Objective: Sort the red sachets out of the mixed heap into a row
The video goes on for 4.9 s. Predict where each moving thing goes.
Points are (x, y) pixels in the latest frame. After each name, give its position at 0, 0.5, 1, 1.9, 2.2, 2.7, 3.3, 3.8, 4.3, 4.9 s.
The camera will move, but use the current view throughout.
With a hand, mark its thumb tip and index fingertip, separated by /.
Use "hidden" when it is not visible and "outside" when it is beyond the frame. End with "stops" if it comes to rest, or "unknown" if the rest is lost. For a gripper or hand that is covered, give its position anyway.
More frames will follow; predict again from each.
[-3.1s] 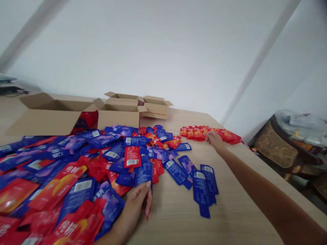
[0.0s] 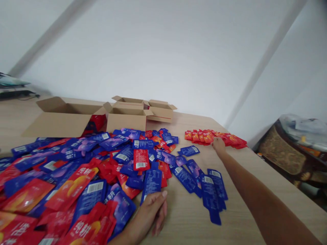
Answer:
red sachet: (163, 146) (162, 149) (161, 161) (157, 200) (163, 186) (197, 137) (193, 136) hidden hidden hidden
red sachet: hidden hidden hidden hidden hidden (154, 140) (154, 140) (152, 146) (171, 190) (164, 237)
blue sachet: (184, 178) (184, 178) (184, 178) (183, 195) (182, 201) stops
left hand: (166, 192)/(166, 213) (166, 195)/(167, 216) (165, 195)/(166, 213) (170, 204)/(168, 216) (166, 196)/(161, 219) (165, 192)/(164, 217) (164, 190)/(163, 219) (164, 193)/(164, 218) (157, 187)/(168, 197) (168, 200)/(165, 203)

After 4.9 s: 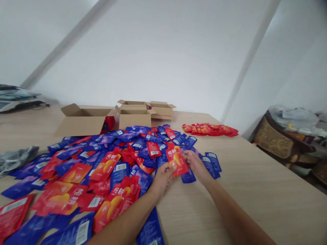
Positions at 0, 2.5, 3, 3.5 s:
red sachet: (170, 133) hidden hidden (186, 141)
left hand: (176, 166)/(174, 171) (172, 163)/(171, 179) stops

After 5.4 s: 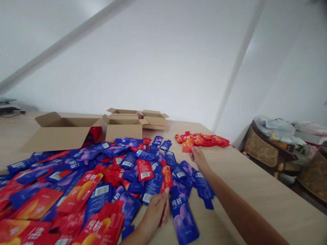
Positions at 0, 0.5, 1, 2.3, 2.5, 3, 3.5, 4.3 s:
red sachet: (188, 144) (191, 141) (194, 139) hidden hidden hidden hidden hidden
red sachet: (145, 169) (145, 169) (145, 169) (160, 182) (158, 182) (204, 139) hidden hidden
red sachet: (167, 179) (167, 179) (167, 179) (167, 179) (167, 179) (167, 179) (167, 179) (172, 174)
left hand: (167, 188)/(165, 213) (167, 187)/(167, 214) (167, 188)/(166, 213) (166, 186)/(166, 195) (167, 187)/(165, 192) (172, 189)/(173, 195) (171, 186)/(174, 195) (167, 187)/(169, 197)

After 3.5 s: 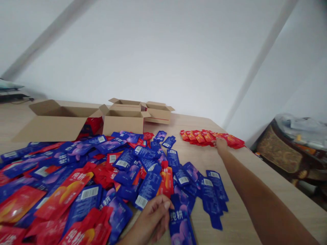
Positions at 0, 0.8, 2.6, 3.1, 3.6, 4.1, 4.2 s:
red sachet: (167, 181) (173, 182) (220, 138) hidden hidden hidden hidden
red sachet: hidden (167, 184) (167, 184) (167, 184) (170, 188) (173, 194) (173, 193)
left hand: (171, 199)/(174, 208) (165, 201)/(167, 211) (167, 194)/(166, 222) (167, 198)/(166, 223) (165, 197)/(165, 214) (166, 207)/(166, 212) (167, 211)/(167, 212)

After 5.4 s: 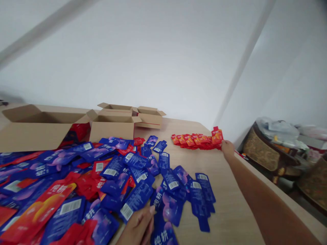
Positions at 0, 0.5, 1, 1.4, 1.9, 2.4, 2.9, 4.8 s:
red sachet: hidden hidden (124, 190) (130, 186) (139, 190) (126, 214) (145, 227) (210, 141)
red sachet: hidden hidden hidden hidden hidden (113, 208) (113, 208) (107, 221)
right hand: (222, 141)/(219, 143) (215, 137)/(216, 136) (173, 152)/(171, 153) (134, 192)/(132, 176) (146, 181)/(147, 179) (150, 205)/(147, 199) (161, 205)/(160, 217) (210, 142)/(208, 143)

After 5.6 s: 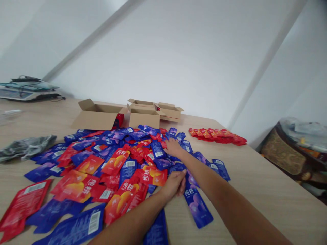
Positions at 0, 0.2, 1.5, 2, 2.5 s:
red sachet: (165, 144) (167, 142) hidden hidden (227, 131)

